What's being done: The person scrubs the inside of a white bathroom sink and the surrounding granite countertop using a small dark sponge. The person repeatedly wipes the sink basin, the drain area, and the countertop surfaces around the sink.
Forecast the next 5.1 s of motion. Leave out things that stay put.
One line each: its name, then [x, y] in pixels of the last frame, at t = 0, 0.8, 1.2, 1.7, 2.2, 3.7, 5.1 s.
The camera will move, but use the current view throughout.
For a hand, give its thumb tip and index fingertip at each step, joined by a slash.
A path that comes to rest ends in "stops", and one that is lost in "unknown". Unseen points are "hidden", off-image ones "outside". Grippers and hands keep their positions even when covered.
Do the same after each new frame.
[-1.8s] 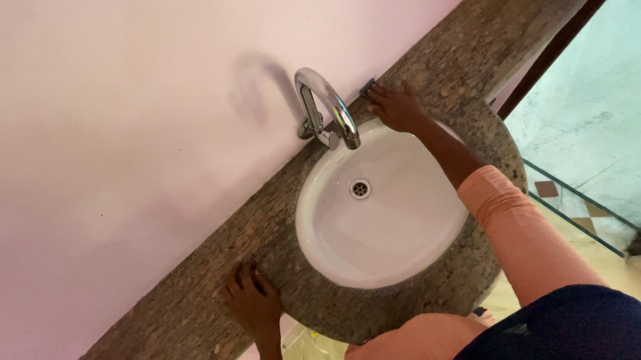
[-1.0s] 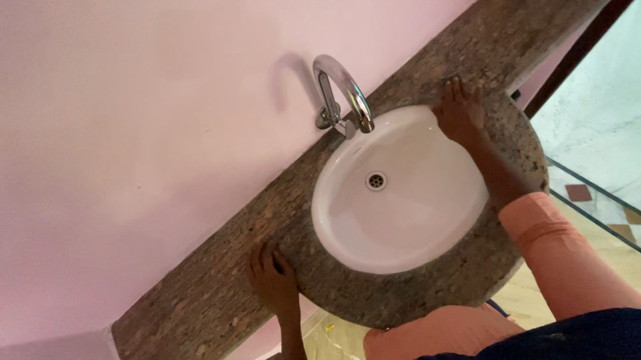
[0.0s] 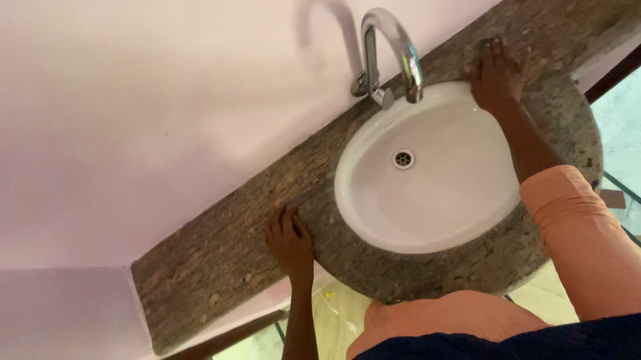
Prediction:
small dark sponge: [490, 45] [338, 100] [297, 167] [416, 238] [504, 177] [385, 154] [378, 128]
left hand: [296, 219]/[291, 210] [283, 207]/[274, 194] [297, 204]/[285, 189] [418, 245]/[397, 223] [535, 212]/[489, 185] [427, 176]/[381, 158] [409, 154]/[375, 135]
right hand: [472, 69]/[486, 44] [343, 121]/[341, 99] [308, 198]/[300, 169] [417, 246]/[402, 228] [557, 147]/[550, 138] [573, 125]/[563, 123] [566, 81]/[554, 79]

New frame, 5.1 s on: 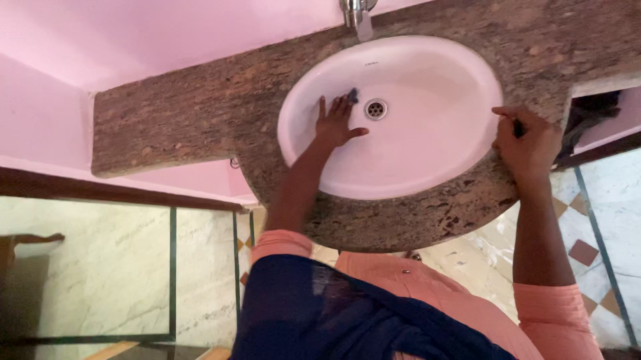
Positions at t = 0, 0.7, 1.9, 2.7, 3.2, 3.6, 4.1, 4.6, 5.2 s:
small dark sponge: [352, 97] [357, 102] [370, 163] [308, 178] [359, 57] [376, 51] [437, 67] [297, 167] [412, 70]
left hand: [367, 135]/[348, 103] [381, 131]/[357, 115] [385, 177]/[372, 166] [297, 166]/[299, 156] [251, 126]/[245, 105] [261, 136]/[250, 109] [263, 135]/[257, 111] [266, 137]/[258, 112] [261, 130]/[253, 104]
right hand: [507, 120]/[498, 113] [489, 127]/[484, 118] [492, 107]/[484, 103] [318, 183]/[307, 175] [360, 65]/[356, 59] [377, 73]/[373, 58] [432, 93]/[439, 60] [298, 175]/[301, 172] [404, 73]/[410, 71]

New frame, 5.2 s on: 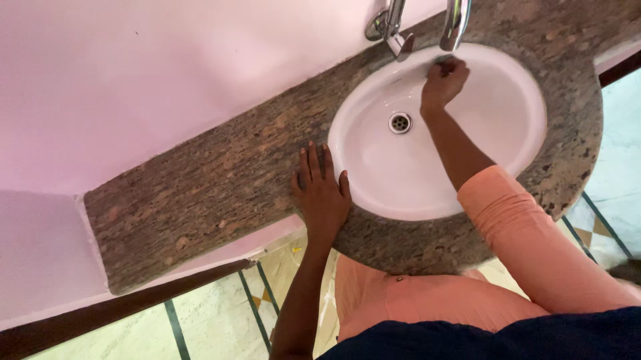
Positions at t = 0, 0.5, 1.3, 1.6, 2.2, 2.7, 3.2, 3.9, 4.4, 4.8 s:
small dark sponge: [446, 64] [453, 88] [444, 85] [353, 156] [376, 101] [423, 60] [347, 166] [361, 123] [371, 139] [457, 110]
left hand: [342, 171]/[323, 147] [346, 171]/[326, 147] [346, 172]/[328, 146] [347, 170]/[328, 145] [350, 171]/[333, 146] [349, 174]/[333, 150] [350, 171]/[329, 147] [350, 165]/[326, 140] [355, 165]/[329, 140] [361, 165]/[334, 140]
right hand: [436, 69]/[445, 65] [437, 85]/[451, 81] [417, 89]/[428, 86] [366, 154]/[357, 142] [373, 127]/[392, 91] [397, 100]/[423, 67] [359, 189]/[344, 173] [351, 143]/[358, 124] [378, 168]/[371, 142] [418, 140]/[442, 107]

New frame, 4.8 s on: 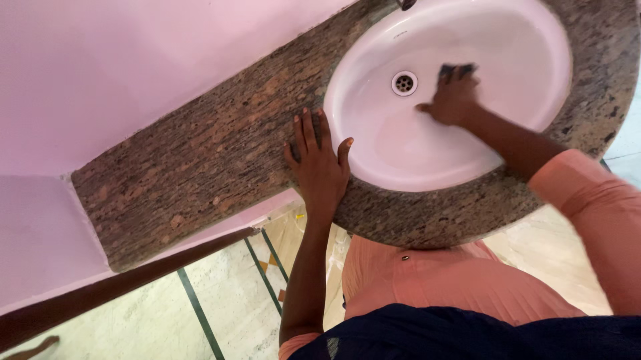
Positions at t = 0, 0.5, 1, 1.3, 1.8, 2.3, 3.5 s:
small dark sponge: [457, 72] [461, 92] [362, 159] [526, 125] [455, 5] [469, 0] outside
left hand: [347, 140]/[317, 114] [349, 141]/[322, 115] [344, 140]/[319, 114] [352, 145]/[328, 116] [354, 149]/[327, 122] [355, 148]/[330, 124] [358, 151]/[330, 126]
right hand: [415, 108]/[440, 70] [441, 125]/[441, 93] [366, 189]/[359, 163] [520, 155]/[509, 139] [428, 34]/[439, 9] [459, 44]/[454, 8] outside

